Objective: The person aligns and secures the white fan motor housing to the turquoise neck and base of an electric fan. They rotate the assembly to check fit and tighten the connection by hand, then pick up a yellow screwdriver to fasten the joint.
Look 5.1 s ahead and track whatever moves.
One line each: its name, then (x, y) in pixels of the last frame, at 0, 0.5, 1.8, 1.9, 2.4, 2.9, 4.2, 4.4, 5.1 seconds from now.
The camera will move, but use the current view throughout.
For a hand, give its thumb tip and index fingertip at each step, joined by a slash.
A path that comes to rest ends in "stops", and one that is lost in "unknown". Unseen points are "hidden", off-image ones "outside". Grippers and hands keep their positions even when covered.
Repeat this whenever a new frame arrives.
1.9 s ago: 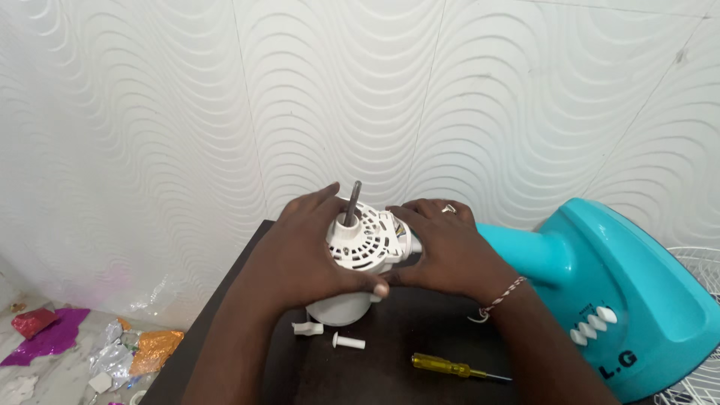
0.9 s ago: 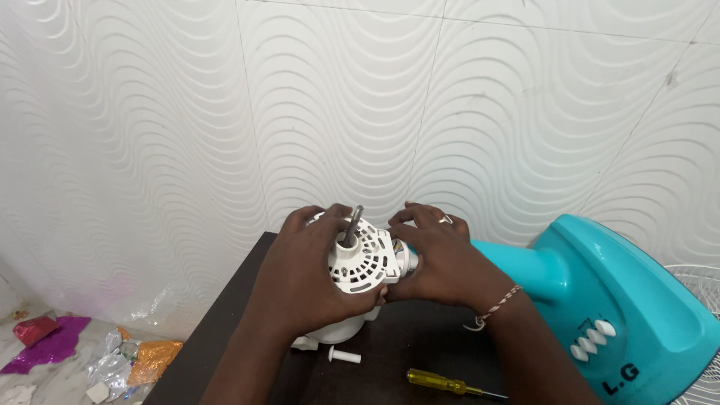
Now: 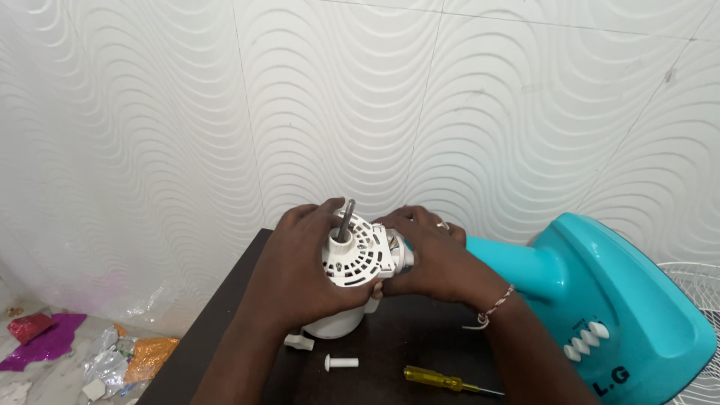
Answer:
white fan motor housing: (345, 273) (347, 274) (340, 273) (340, 275) (335, 276) stops
left hand: (375, 291)/(340, 199) (379, 291)/(343, 227) (356, 303)/(316, 199) (347, 310)/(311, 204) (345, 298)/(326, 218) (346, 298)/(323, 218) (317, 254)/(321, 211) stops
right hand: (382, 298)/(375, 228) (384, 302)/(381, 236) (385, 299)/(387, 239) (385, 302)/(386, 240) (380, 302)/(382, 234) (348, 223)/(344, 197) (383, 239)/(379, 203) (358, 287)/(379, 211) (358, 234)/(390, 240)

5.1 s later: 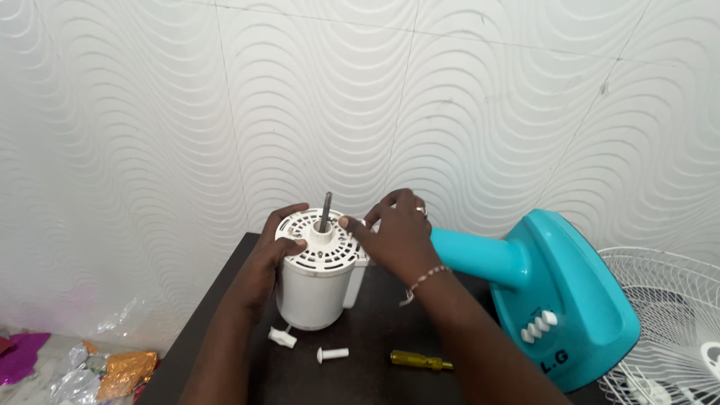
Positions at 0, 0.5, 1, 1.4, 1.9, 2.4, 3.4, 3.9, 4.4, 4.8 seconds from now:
turquoise fan base with neck: (547, 283) (547, 286) (554, 291) (554, 291) (554, 291) (554, 291) (554, 291) (552, 304) stops
left hand: (303, 248)/(306, 210) (302, 243)/(306, 210) (302, 244)/(307, 209) (300, 244)/(306, 208) (288, 242)/(303, 207) (289, 238)/(303, 205) (286, 231)/(304, 207) (275, 225)/(301, 205) (274, 221)/(299, 208) (265, 210)/(296, 205)
right hand: (342, 228)/(371, 235) (352, 219)/(370, 233) (361, 216)/(371, 235) (368, 220)/(367, 229) (362, 227)/(368, 227) (363, 232)/(364, 234) (349, 225)/(348, 226) (349, 231)/(337, 223) (310, 258)/(341, 220) (311, 258)/(336, 220)

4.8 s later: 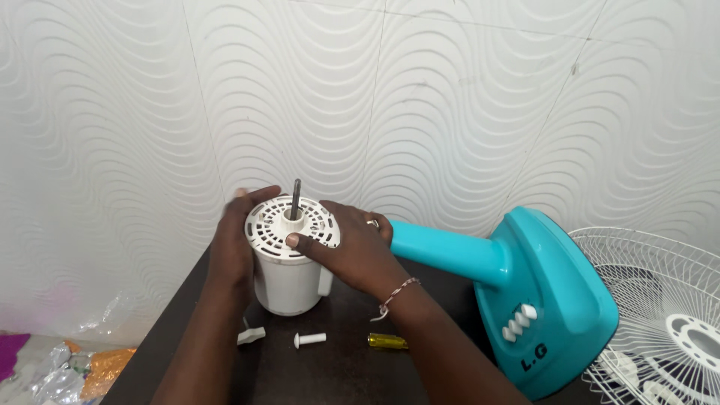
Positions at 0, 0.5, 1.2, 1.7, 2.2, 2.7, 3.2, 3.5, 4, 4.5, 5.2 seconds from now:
white fan motor housing: (291, 254) (295, 254) (297, 257) (296, 261) (300, 266) (308, 260) (290, 235) (296, 243) (302, 253) stops
turquoise fan base with neck: (524, 281) (527, 277) (537, 292) (533, 299) (533, 299) (533, 299) (533, 288) (532, 285) (524, 281) (522, 278) (514, 273)
left hand: (243, 197)/(277, 193) (283, 204)/(285, 197) (282, 215)/(266, 202) (280, 217)/(260, 198) (277, 229)/(240, 210) (311, 274)/(298, 243) (354, 244)/(346, 217) (353, 270)/(344, 216) (341, 262)/(341, 223) (351, 258)/(344, 224) (345, 255)/(342, 218)
right hand: (291, 245)/(318, 207) (281, 256)/(307, 235) (316, 259)/(347, 210) (376, 333)/(380, 290) (387, 378)/(392, 339) (417, 317)/(421, 298) (470, 267)/(445, 264) (482, 261)/(453, 255) (453, 242)/(434, 244) (450, 240)/(432, 242) (462, 244)/(432, 244)

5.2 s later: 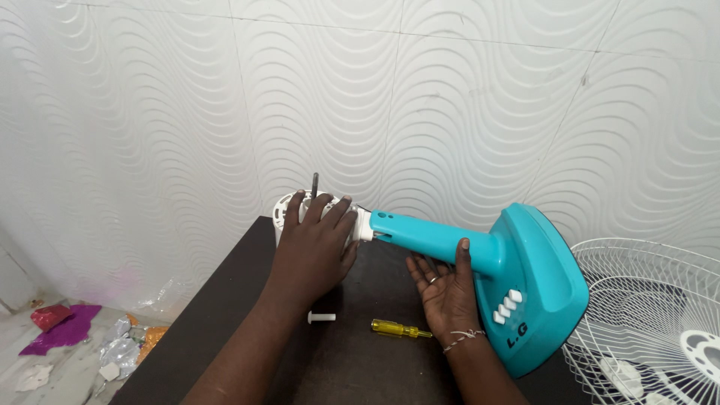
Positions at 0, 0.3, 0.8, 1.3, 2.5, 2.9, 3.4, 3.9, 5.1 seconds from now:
white fan motor housing: (312, 232) (318, 230) (314, 243) (314, 243) (314, 243) (314, 243) (314, 243) (303, 233) (295, 239)
white wing knob screw: hidden hidden hidden (270, 304) (412, 251) (426, 249) (420, 236) (402, 199) (392, 205)
left hand: (353, 243)/(351, 210) (348, 246)/(354, 209) (333, 254)/(334, 218) (282, 303)/(266, 280) (388, 233)/(398, 245) (384, 220)/(381, 224) (386, 216)/(380, 217) (381, 220)/(382, 220) (382, 222)/(381, 221)
right hand: (464, 242)/(441, 244) (460, 243)/(437, 242) (464, 249)/(443, 253) (416, 257)/(400, 259) (406, 259)/(415, 230) (415, 251)/(423, 229) (420, 245)/(419, 229) (403, 199)/(400, 184) (389, 209)/(389, 194)

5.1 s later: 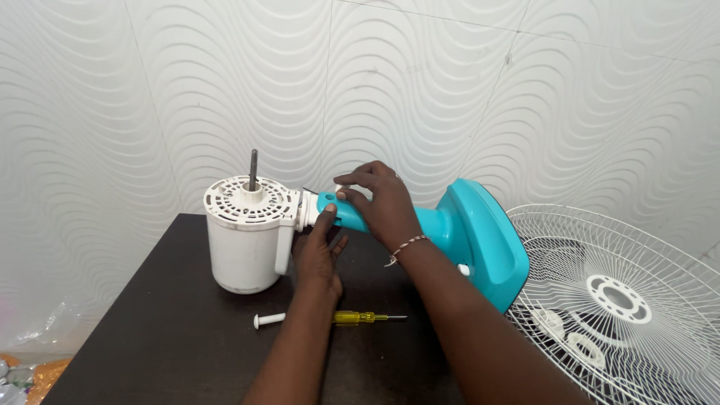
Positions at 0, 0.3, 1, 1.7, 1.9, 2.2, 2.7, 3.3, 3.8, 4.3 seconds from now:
right hand: (339, 194)/(337, 179) (331, 194)/(345, 180) (353, 193)/(352, 188) (327, 192)/(349, 184) (327, 192)/(336, 163) (334, 200)/(328, 177) (340, 205)/(333, 176) (330, 200)/(330, 175) (335, 196)/(335, 174) (354, 195)/(346, 183)

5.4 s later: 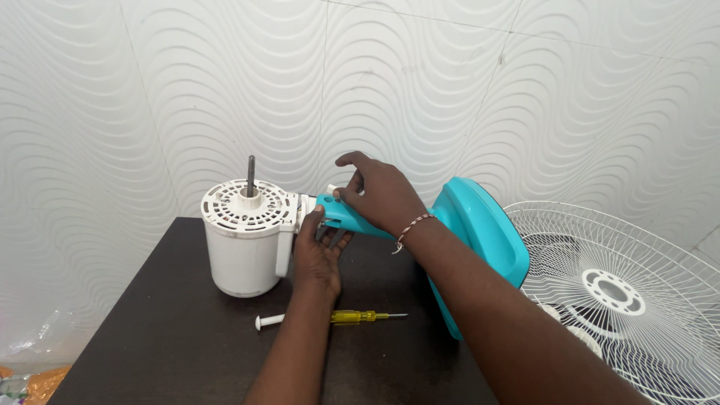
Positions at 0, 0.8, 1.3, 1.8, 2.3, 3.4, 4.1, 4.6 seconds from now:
right hand: (342, 196)/(342, 169) (337, 195)/(351, 196) (333, 189)/(356, 204) (352, 202)/(326, 192) (349, 201)/(342, 186) (363, 190)/(333, 157) (360, 202)/(343, 187) (361, 200)/(336, 166)

